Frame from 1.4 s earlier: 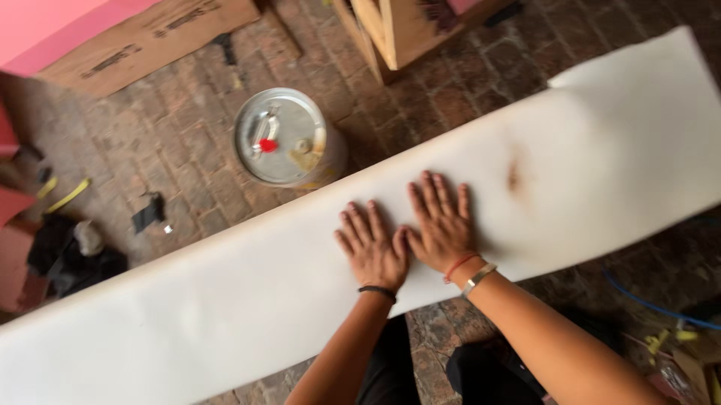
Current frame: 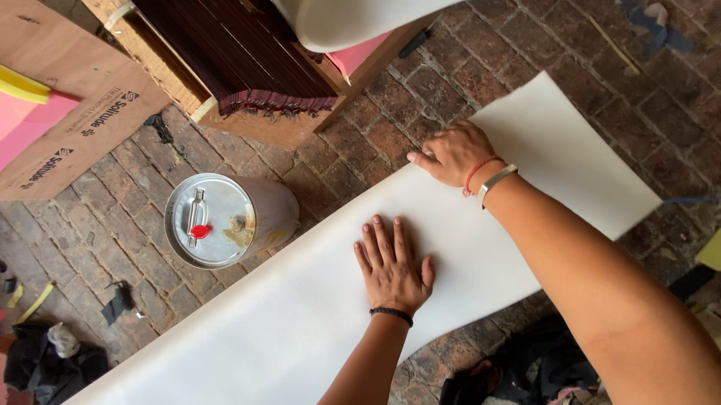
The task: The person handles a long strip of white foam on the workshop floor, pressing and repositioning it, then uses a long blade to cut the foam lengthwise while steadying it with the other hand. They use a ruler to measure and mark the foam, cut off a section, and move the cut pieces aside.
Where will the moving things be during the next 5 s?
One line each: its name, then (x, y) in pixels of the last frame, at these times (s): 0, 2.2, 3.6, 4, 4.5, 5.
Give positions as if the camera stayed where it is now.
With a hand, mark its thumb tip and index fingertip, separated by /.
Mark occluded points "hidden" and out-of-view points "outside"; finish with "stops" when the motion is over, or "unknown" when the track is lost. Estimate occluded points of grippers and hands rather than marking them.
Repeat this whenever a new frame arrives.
left hand: (428, 256)/(394, 220) (148, 398)/(106, 396) outside outside outside outside
right hand: (412, 156)/(435, 159) (275, 297)/(289, 251) outside outside outside outside

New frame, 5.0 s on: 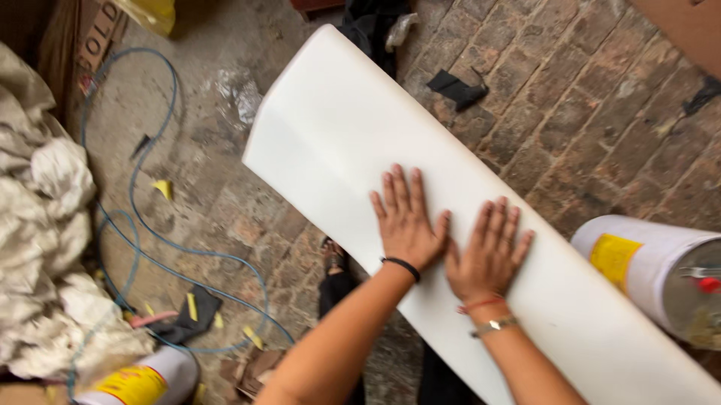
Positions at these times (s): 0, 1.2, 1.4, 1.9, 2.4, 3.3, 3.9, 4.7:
left hand: (445, 213)/(411, 170) (281, 101)/(244, 78) (272, 114)/(253, 102) (271, 114)/(244, 87) (335, 154)/(319, 102) (496, 360)/(500, 307) outside outside
right hand: (447, 236)/(489, 201) (290, 63)/(308, 29) (296, 66)/(313, 32) (300, 71)/(318, 36) (317, 118)/(340, 81) outside outside outside

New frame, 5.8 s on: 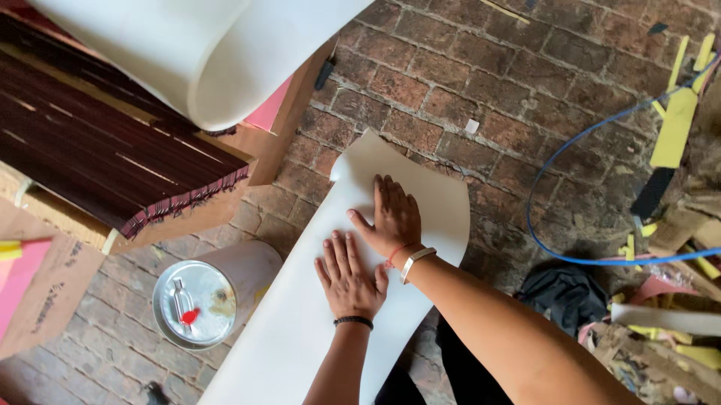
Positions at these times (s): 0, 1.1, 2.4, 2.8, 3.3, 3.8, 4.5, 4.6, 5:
left hand: (379, 266)/(345, 235) (433, 388)/(432, 361) (453, 320)/(431, 291) (362, 262)/(345, 247) (288, 292)/(272, 286) outside outside outside outside
right hand: (351, 215)/(382, 176) outside outside/(695, 298) (581, 216)/(550, 199) (457, 176)/(432, 170) (273, 325)/(262, 313) outside outside outside

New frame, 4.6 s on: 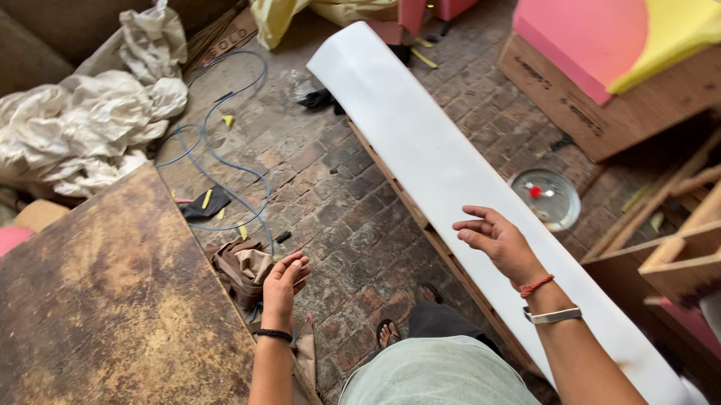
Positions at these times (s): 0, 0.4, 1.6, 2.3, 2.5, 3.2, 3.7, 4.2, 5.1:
left hand: (295, 262)/(300, 255) (231, 205)/(236, 201) (202, 2)/(209, 2) outside outside outside outside outside outside
right hand: (464, 234)/(462, 210) (391, 114)/(392, 110) outside/(349, 6) outside outside outside outside outside/(605, 6) outside

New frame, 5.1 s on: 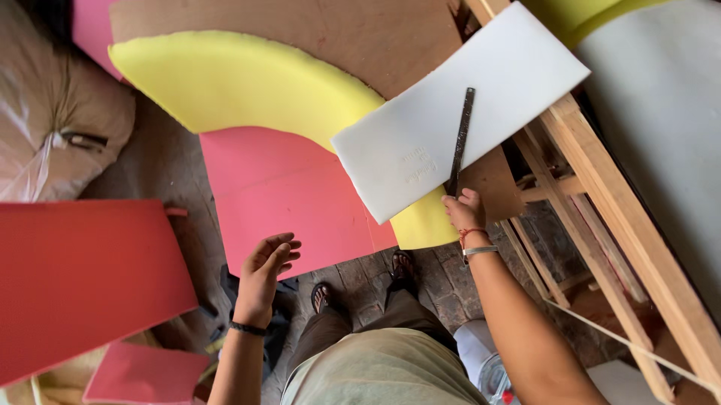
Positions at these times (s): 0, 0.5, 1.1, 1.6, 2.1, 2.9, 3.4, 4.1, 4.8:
long flat metal blade: (462, 139) (439, 120) outside outside outside outside outside outside outside
left hand: (285, 246)/(292, 237) (237, 326)/(241, 312) outside outside outside outside outside outside outside
right hand: (443, 196)/(461, 188) (419, 179)/(421, 176) outside outside outside outside outside outside outside

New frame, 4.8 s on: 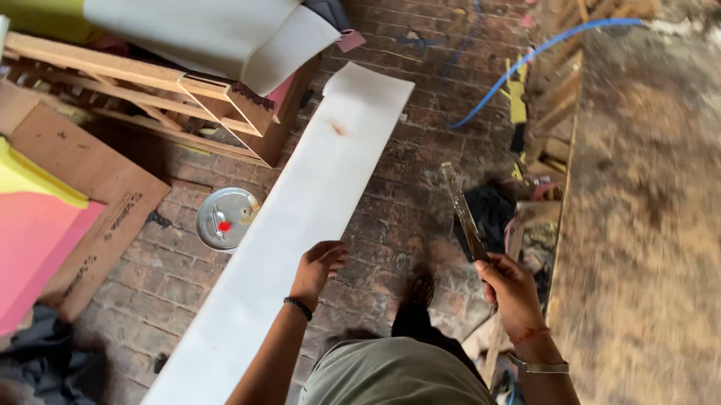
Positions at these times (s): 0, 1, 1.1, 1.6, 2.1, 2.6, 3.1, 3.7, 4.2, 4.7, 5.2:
long flat metal blade: (464, 216) (344, 83) (338, 91) (323, 101) (325, 101) (352, 113) (370, 126) (386, 140) (477, 177) (385, 129) (368, 120)
small white foam piece: hidden hidden hidden (363, 97) (363, 97) (359, 103) (366, 103) (366, 97) (343, 77) (326, 84) (326, 62)
left hand: (337, 250)/(345, 246) (329, 75)/(325, 73) (325, 73)/(320, 70) (336, 99)/(328, 99) (335, 105)/(329, 95) (331, 104)/(325, 92) (339, 102)/(334, 91) (338, 97)/(333, 87) (330, 93)/(322, 86) (321, 97)/(311, 94) (321, 76)/(310, 72)
right hand: (480, 264)/(478, 261) (377, 100)/(372, 93) (368, 104)/(363, 99) (351, 113)/(346, 109) (357, 114)/(352, 109) (383, 120)/(378, 115) (403, 133)/(397, 129) (412, 144)/(405, 139) (497, 184)/(489, 175) (419, 128)/(412, 134) (402, 123)/(398, 127)

